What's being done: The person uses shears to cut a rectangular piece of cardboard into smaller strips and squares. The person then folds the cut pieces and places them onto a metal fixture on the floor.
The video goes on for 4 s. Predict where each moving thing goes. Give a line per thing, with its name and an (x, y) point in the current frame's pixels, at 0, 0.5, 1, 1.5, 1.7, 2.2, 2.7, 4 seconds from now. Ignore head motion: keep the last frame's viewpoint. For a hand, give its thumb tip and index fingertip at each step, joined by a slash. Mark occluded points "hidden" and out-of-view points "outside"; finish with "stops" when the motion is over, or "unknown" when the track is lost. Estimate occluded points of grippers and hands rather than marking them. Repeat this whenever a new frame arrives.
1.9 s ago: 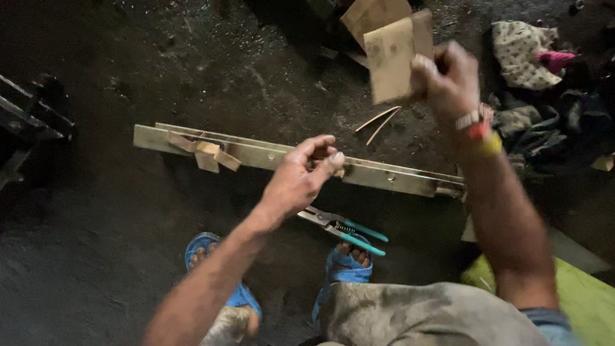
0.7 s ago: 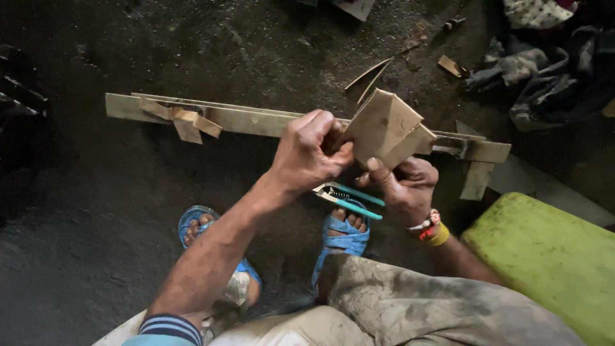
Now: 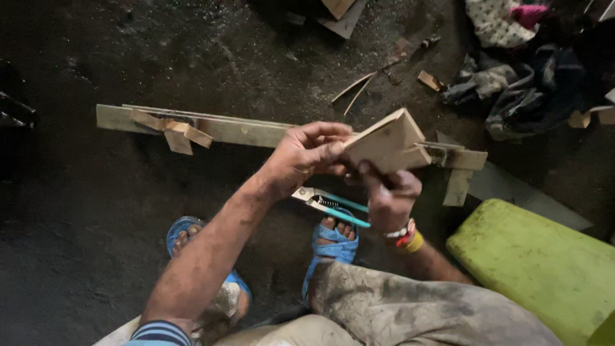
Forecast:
brown cardboard piece: (387, 144) (378, 167) (371, 165) (369, 170) (367, 166) (362, 180) (356, 197) (356, 176)
left hand: (337, 148)/(348, 137) (341, 164)/(346, 152) (349, 158)/(355, 148) (350, 159)/(353, 155) (346, 143)/(350, 139) (334, 155)/(339, 155) (354, 172)/(354, 174) (351, 159)/(345, 160)
right hand: (364, 166)/(361, 157) (368, 179)/(368, 164) (385, 165)/(400, 132) (395, 156)/(389, 143) (386, 161)/(387, 146) (374, 177)/(373, 164) (363, 190)/(362, 181) (372, 178)/(376, 159)

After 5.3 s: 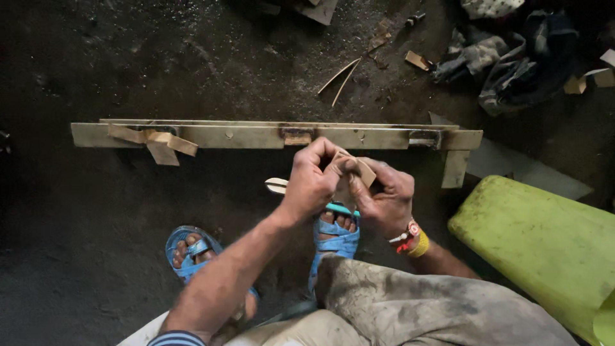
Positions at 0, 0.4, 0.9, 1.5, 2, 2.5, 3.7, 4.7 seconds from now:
brown cardboard piece: (350, 177) (349, 180) (355, 185) (366, 193) (352, 180) (306, 171) (305, 144) (305, 142)
long metal fixture: (280, 136) (280, 136) (280, 136) (280, 136) (280, 136) (280, 136) (280, 136) (298, 134)
left hand: (351, 158)/(346, 161) (337, 151)/(339, 160) (347, 155)/(356, 156) (361, 193)/(363, 165) (350, 183)/(350, 160) (308, 167)/(294, 155) (301, 149)/(300, 130) (291, 154)/(318, 108)
right hand: (353, 174)/(355, 160) (344, 174)/(347, 158) (379, 164)/(363, 158) (381, 166)/(375, 165) (361, 158)/(359, 158) (311, 212)/(313, 175) (311, 162)/(314, 129) (331, 148)/(321, 113)

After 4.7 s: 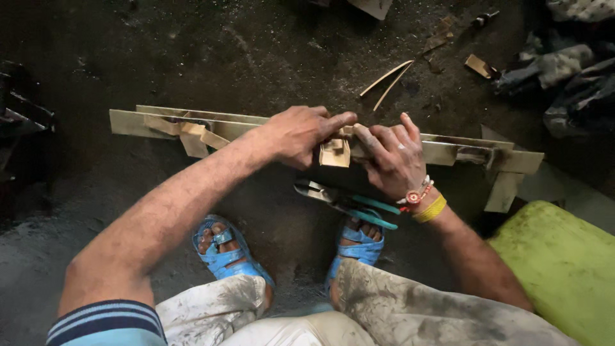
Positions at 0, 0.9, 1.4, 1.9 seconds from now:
brown cardboard piece: (335, 149) (333, 129) (334, 150) (340, 139)
long metal fixture: (329, 140) (310, 136) (308, 147) (302, 145)
left hand: (319, 159)/(353, 114) (307, 144)/(361, 94) (313, 158)/(370, 110) (318, 149)/(374, 106)
right hand: (362, 159)/(356, 122) (355, 155)/(350, 115) (358, 160)/(354, 126) (344, 192)/(357, 155)

